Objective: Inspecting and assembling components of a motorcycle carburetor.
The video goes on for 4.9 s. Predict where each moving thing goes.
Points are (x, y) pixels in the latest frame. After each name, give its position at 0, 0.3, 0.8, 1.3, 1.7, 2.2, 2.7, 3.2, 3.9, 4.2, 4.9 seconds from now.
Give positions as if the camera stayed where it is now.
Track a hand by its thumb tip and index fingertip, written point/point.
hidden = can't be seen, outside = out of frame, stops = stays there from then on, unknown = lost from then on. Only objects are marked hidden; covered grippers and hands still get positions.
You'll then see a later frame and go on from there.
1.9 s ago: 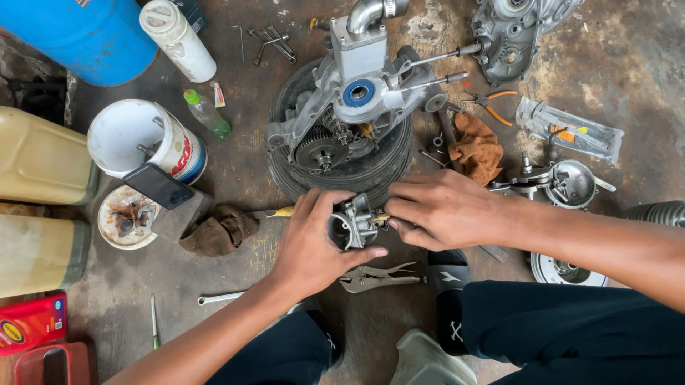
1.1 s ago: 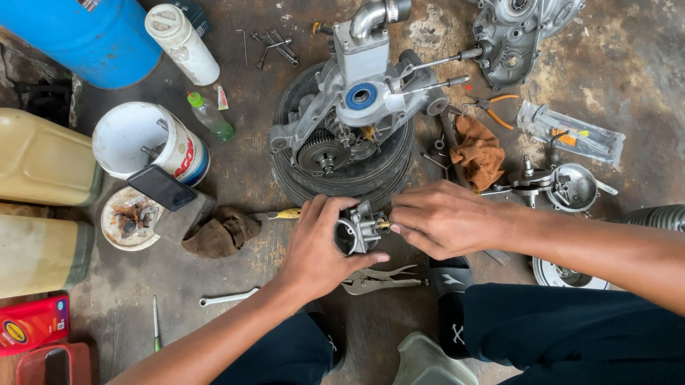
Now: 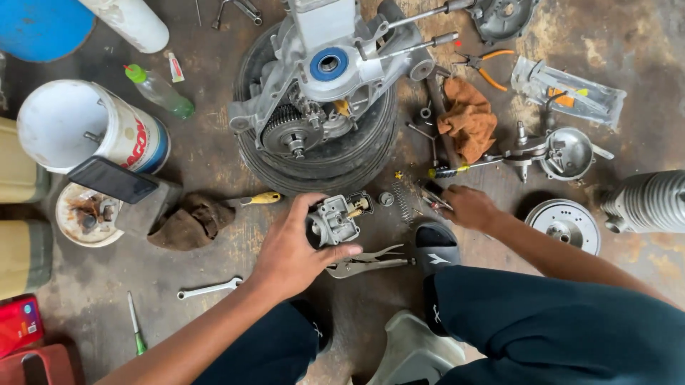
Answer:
silver carburetor body: (334, 221) (338, 221) (330, 229) (322, 239) (320, 245) (322, 244) (322, 244) (323, 243) (323, 225) (316, 219) (300, 212)
brass carburetor jet: (354, 213) (359, 215) (357, 227) (352, 230) (348, 239) (352, 237) (350, 237) (351, 237) (351, 213) (342, 206) (325, 195)
stubby red-handled screwdriver: (435, 200) (433, 205) (450, 165) (404, 232) (386, 244) (390, 236) (385, 238) (386, 237) (396, 207) (431, 168) (431, 165)
left hand: (359, 247)/(323, 198) (361, 250)/(327, 196) (352, 259)/(336, 193) (354, 277)/(317, 198) (339, 264)/(316, 209) (342, 263)/(319, 208) (339, 260)/(322, 207) (340, 258)/(321, 209) (342, 243)/(317, 190) (342, 241)/(308, 183) (331, 235)/(292, 180)
right hand: (442, 211)/(446, 200) (439, 216)/(446, 204) (450, 187)/(457, 148) (416, 241)/(405, 215) (399, 244)/(387, 230) (405, 235)/(391, 225) (390, 241)/(389, 231) (386, 240)/(391, 230) (397, 208)/(409, 202) (427, 176)/(420, 164) (421, 174)/(420, 167)

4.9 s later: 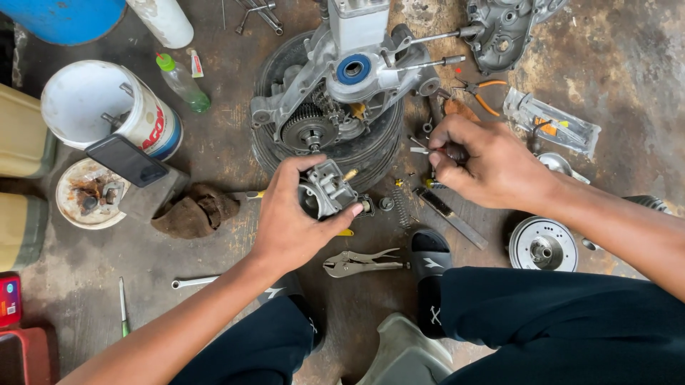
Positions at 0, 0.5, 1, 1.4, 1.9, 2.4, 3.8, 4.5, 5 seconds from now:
silver carburetor body: (325, 189) (306, 173) (307, 172) (307, 176) (315, 179) (339, 200) (325, 208) (344, 246) (342, 259)
brass carburetor jet: (349, 175) (325, 151) (327, 151) (325, 157) (335, 163) (361, 195) (334, 187) hidden hidden
stubby red-handled screwdriver: (447, 152) (435, 160) hidden hidden hidden hidden hidden hidden hidden
cream plastic carburetor float: hidden (360, 200) (360, 200) (360, 200) (360, 200) hidden (356, 204) (376, 218) (363, 214)
left hand: (353, 212)/(319, 160) (341, 187)/(294, 141) (340, 188)/(294, 140) (340, 192)/(294, 143) (348, 200)/(306, 151) (367, 234)/(338, 165) (323, 184)/(326, 187) (351, 239)/(353, 201) (350, 231)/(348, 205)
right hand: (438, 160)/(437, 153) (426, 174)/(425, 160) (335, 204)/(336, 194) (332, 212)/(336, 204) (330, 215)/(338, 210) (412, 177)/(403, 165) (366, 202)/(369, 200) (381, 203)/(384, 204) (391, 197)/(387, 192)

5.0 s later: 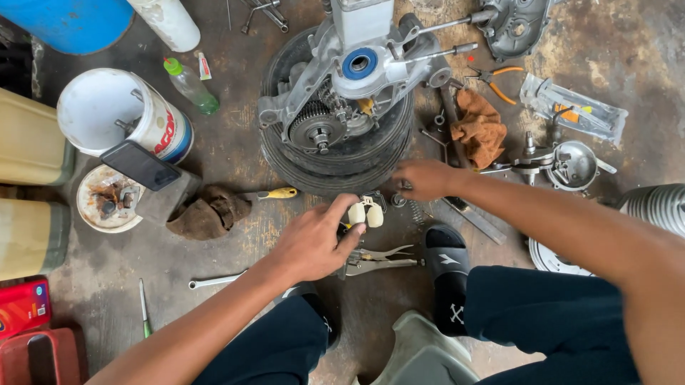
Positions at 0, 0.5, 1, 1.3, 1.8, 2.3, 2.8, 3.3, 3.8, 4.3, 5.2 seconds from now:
silver carburetor body: (349, 257) (351, 258) (348, 258) (349, 257) (348, 258) (348, 255) (348, 255) (365, 253) (401, 259) (429, 279) (407, 270)
brass carburetor jet: hidden hidden hidden hidden hidden hidden hidden (388, 260) (440, 250) (462, 289) (441, 277)
cream plastic carburetor float: (366, 213) (364, 209) (362, 211) (360, 210) (359, 207) (365, 207) (367, 207) (392, 208) (442, 172) (522, 241) (475, 238)
tiny metal float needle: hidden hidden hidden hidden hidden hidden hidden hidden (478, 145) (493, 155) (445, 178)
left hand: (356, 229)/(355, 202) (355, 226)/(355, 200) (353, 227)/(352, 201) (353, 228)/(352, 202) (352, 226)/(352, 200) (354, 229)/(355, 197) (354, 226)/(354, 198) (364, 225)/(363, 181) (369, 196)/(373, 138) (420, 239)/(419, 183) (396, 228)/(402, 178)
right hand: (402, 191)/(398, 186) (404, 201)/(404, 196) (403, 202)/(401, 189) (403, 203)/(396, 185) (406, 208)/(395, 192) (401, 208)/(402, 196) (395, 200)/(400, 194) (435, 149)/(418, 128) (491, 150)/(477, 138) (509, 156)/(499, 148) (460, 180)/(452, 168)

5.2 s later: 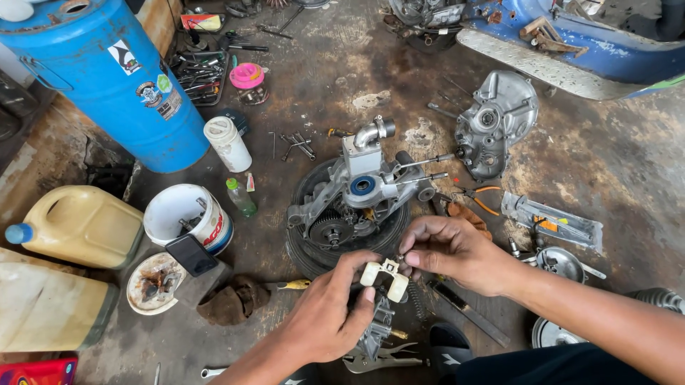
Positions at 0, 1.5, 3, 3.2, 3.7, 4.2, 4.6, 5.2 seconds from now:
silver carburetor body: (375, 327) (375, 329) (376, 324) (374, 318) (369, 304) (378, 292) (378, 284) (379, 282)
brass carburetor jet: (399, 334) (399, 338) (401, 325) (399, 315) (379, 267) (390, 292) (390, 279) (387, 272)
cream plastic carburetor float: (384, 279) (390, 283) (380, 260) (387, 242) (396, 233) (407, 233) (409, 247) (409, 244)
left hand: (367, 294)/(371, 258) (372, 299)/(372, 265) (375, 289)/(360, 253) (364, 271)/(361, 248) (362, 283)/(374, 269) (387, 339)/(386, 264) (394, 325)/(384, 254) (394, 320)/(384, 254)
right hand: (411, 261)/(405, 253) (403, 274)/(399, 273) (399, 276)/(397, 250) (405, 256)/(401, 230) (414, 239)/(408, 218) (425, 235)/(417, 213) (423, 241)/(411, 225) (427, 238)/(414, 225)

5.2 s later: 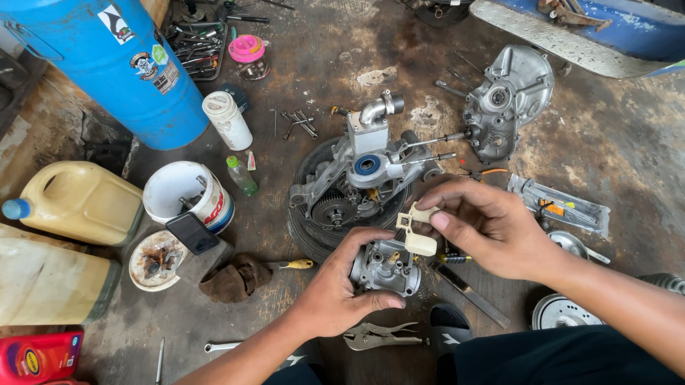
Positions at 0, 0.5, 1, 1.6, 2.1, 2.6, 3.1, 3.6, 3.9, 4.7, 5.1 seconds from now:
silver carburetor body: (386, 267) (387, 266) (384, 260) (375, 259) (373, 259) (372, 258) (372, 260) (383, 267) (382, 267) (379, 269) (374, 263)
brass carburetor jet: (395, 257) (393, 251) hidden hidden hidden (393, 243) (392, 237) (393, 233) (391, 232) (388, 237) (389, 241)
cream plastic carburetor float: (418, 229) (417, 233) (404, 236) (392, 245) (389, 244) (388, 246) (387, 244) (386, 242) (386, 242) (382, 246) (381, 250)
left hand: (401, 306)/(392, 238) (403, 301)/(388, 235) (403, 284)/(381, 223) (401, 285)/(377, 222) (400, 285)/(374, 225) (398, 283)/(372, 225) (398, 278)/(374, 227) (383, 265)/(374, 230) (383, 261)/(372, 231) (378, 260)/(367, 235) (381, 270)/(365, 237)
right hand: (438, 223)/(425, 209) (429, 268)/(419, 213) (418, 263)/(405, 219) (408, 271)/(393, 231) (405, 270)/(390, 230) (402, 272)/(390, 233) (401, 268)/(389, 232) (399, 259)/(389, 231) (399, 258)/(388, 233) (396, 260)/(386, 238) (398, 269)/(384, 239)

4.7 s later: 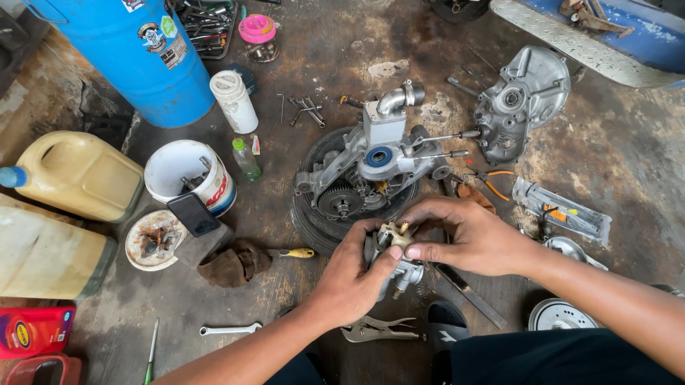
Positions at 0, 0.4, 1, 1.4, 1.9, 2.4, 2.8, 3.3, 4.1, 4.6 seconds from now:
silver carburetor body: (392, 260) (387, 253) (363, 256) (361, 258) (368, 256) (366, 258) (362, 253) (358, 246) stops
brass carburetor jet: (404, 228) (404, 232) (378, 231) (376, 235) (384, 237) (382, 237) (378, 234) (376, 233) stops
cream plastic carburetor float: (397, 236) (395, 241) (372, 244) (370, 247) (378, 248) (376, 249) (372, 247) (370, 242) stops
left hand: (393, 250)/(380, 225) (395, 261)/(378, 226) (368, 257)/(355, 229) (366, 261)/(354, 233) (374, 260)/(363, 234) (373, 261)/(361, 236) (370, 258)/(358, 233) (370, 256)/(357, 230) (364, 258)/(353, 232) (364, 254)/(352, 231)
right hand: (412, 252)/(401, 228) (414, 260)/(400, 230) (423, 239)/(416, 221) (432, 246)/(424, 233) (440, 248)/(437, 239) (442, 246)/(434, 235) (438, 242)/(434, 238) (396, 280)/(398, 270) (376, 283)/(376, 278) (383, 268)/(374, 269)

